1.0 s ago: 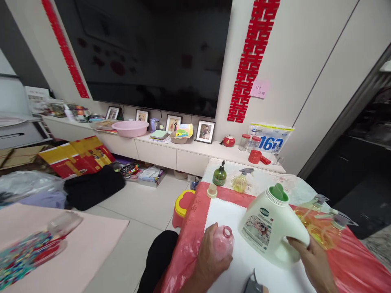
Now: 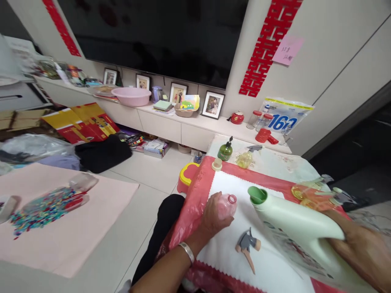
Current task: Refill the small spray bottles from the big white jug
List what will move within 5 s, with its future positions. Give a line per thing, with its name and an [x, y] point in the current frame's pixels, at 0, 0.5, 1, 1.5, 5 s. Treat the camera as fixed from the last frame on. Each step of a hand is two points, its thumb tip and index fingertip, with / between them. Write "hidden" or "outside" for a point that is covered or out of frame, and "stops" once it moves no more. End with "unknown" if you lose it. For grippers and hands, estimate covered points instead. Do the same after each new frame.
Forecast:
big white jug with green spout: [302, 238] [303, 238] [303, 235] hidden [302, 222]
right hand: [326, 231]/[316, 225] [319, 229]/[306, 224] [322, 222]/[306, 216] unknown

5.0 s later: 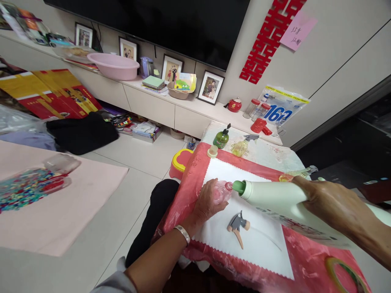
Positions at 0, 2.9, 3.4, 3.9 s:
right hand: [310, 196]/[290, 181] [310, 197]/[291, 188] [310, 196]/[290, 186] [310, 197]/[294, 191]

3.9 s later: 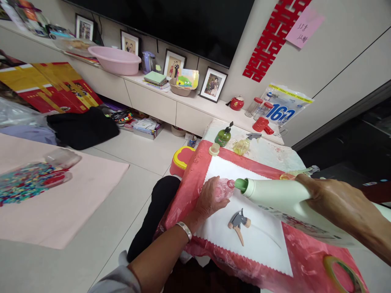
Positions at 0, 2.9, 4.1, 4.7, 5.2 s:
grey and peach trigger spray head: [238, 221] [238, 221] [238, 221] [236, 219] [286, 177]
right hand: [313, 197]/[297, 190] [304, 202]/[296, 196] [286, 223]/[288, 215] [246, 221]/[243, 220] [280, 180]/[277, 175]

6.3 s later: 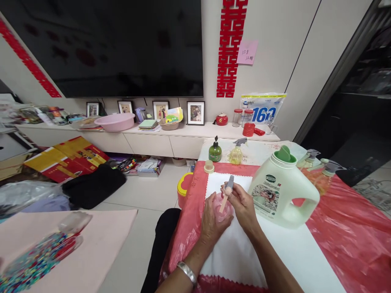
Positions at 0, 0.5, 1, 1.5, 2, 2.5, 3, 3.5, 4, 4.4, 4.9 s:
pink translucent bottle: [222, 209] [221, 210] [223, 213] [226, 216] [228, 214] stops
right hand: [226, 190]/[224, 185] [225, 195]/[222, 190] [224, 196]/[223, 189] [226, 201]/[226, 192] [228, 197]/[223, 195] [227, 200]/[225, 191] [230, 198]/[222, 190] [226, 202]/[225, 193] [228, 202]/[224, 192] [230, 200]/[223, 189] [227, 203]/[224, 192]

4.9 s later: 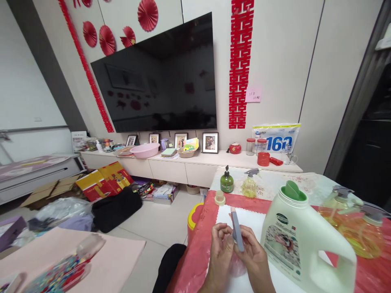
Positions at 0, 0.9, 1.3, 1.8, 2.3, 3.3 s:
pink translucent bottle: [238, 262] [237, 262] [235, 261] [234, 253] [229, 254] [243, 272]
grey and peach trigger spray head: [237, 230] [237, 230] [237, 227] [237, 223] [233, 232] [245, 231]
left hand: [230, 233]/[227, 228] [230, 235]/[227, 228] [231, 234]/[226, 226] [240, 267]/[229, 230] [237, 267]/[223, 235] outside/[233, 244]
right hand: [236, 245]/[234, 230] [236, 244]/[231, 229] [235, 240]/[232, 229] [235, 238]/[231, 227] [231, 244]/[229, 234] [248, 249]/[244, 236]

